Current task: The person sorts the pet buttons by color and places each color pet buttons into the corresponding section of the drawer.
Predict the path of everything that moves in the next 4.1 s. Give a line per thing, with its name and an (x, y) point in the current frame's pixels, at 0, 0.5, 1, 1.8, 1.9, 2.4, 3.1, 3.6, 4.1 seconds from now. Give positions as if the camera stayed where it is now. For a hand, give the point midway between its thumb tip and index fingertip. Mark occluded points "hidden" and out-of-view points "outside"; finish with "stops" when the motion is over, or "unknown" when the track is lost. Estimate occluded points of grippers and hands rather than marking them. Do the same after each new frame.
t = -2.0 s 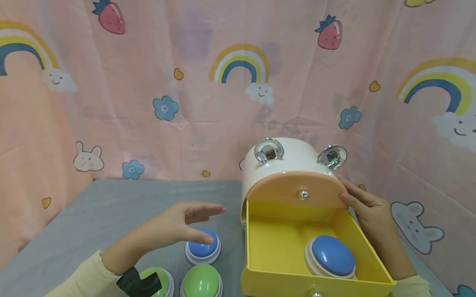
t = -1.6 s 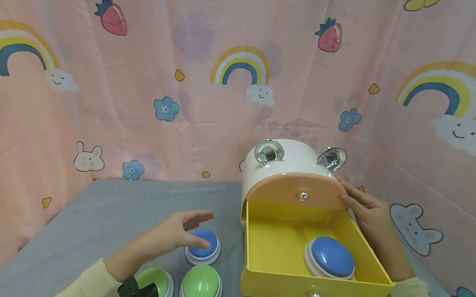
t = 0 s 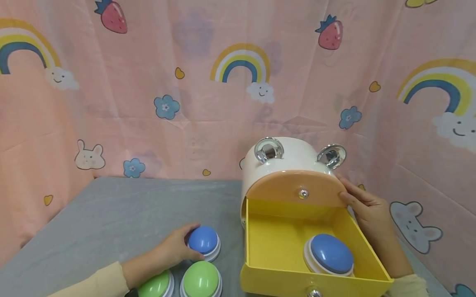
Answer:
blue pet button: (203, 243) (204, 243) (205, 243) (217, 212) (222, 210) (248, 210) (283, 226) (286, 238) (285, 244)
left hand: (210, 240) (210, 241) (210, 241) (223, 211) (227, 208) (252, 207) (287, 223) (291, 237) (288, 242)

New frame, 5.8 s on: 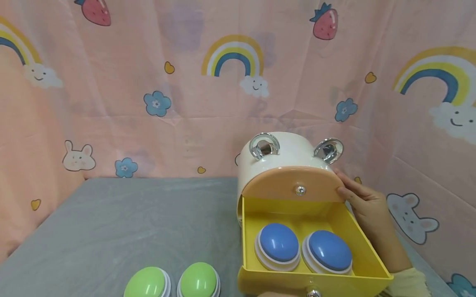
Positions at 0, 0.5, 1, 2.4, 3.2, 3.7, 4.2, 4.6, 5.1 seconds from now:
yellow drawer: (305, 249) hidden hidden (295, 221) (291, 212) stops

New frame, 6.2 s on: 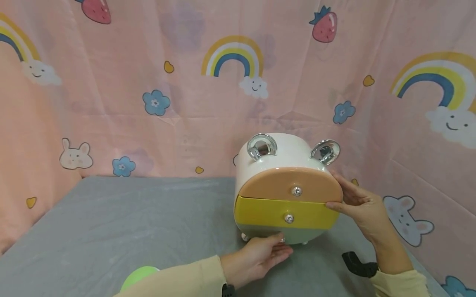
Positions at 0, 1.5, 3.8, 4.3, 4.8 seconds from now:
pale green drawer: (285, 233) (285, 234) hidden (294, 267) (294, 267)

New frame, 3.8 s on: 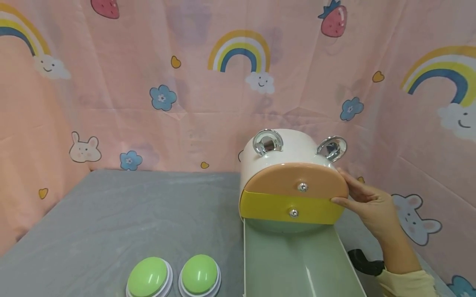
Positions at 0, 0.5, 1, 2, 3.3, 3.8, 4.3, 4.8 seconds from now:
green pet button: (149, 278) (149, 278) (149, 278) (149, 278) (224, 256) (270, 258) (276, 265) (276, 270)

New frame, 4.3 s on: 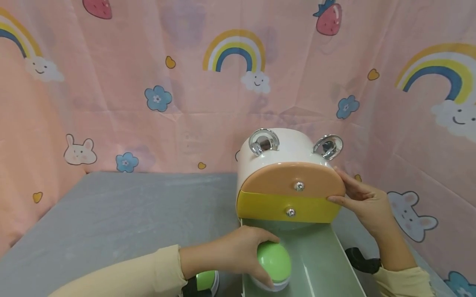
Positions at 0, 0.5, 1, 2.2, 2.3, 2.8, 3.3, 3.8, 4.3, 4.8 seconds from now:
green pet button: (273, 265) (274, 270) (276, 273) (282, 275) stops
green pet button: (205, 280) (205, 280) (205, 280) (205, 280) (205, 280) (197, 277) (198, 276) (205, 259) (235, 236) (257, 240)
left hand: (283, 262) (283, 270) (282, 275) (216, 256) (213, 258) (206, 267) (206, 270) (215, 255) (243, 237) (261, 238)

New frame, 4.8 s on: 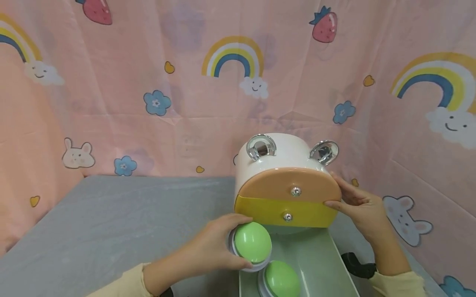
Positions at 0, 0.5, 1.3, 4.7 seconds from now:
green pet button: (251, 245) (257, 247) (264, 253) (265, 233)
left hand: (258, 242) (265, 245) (271, 251) unknown

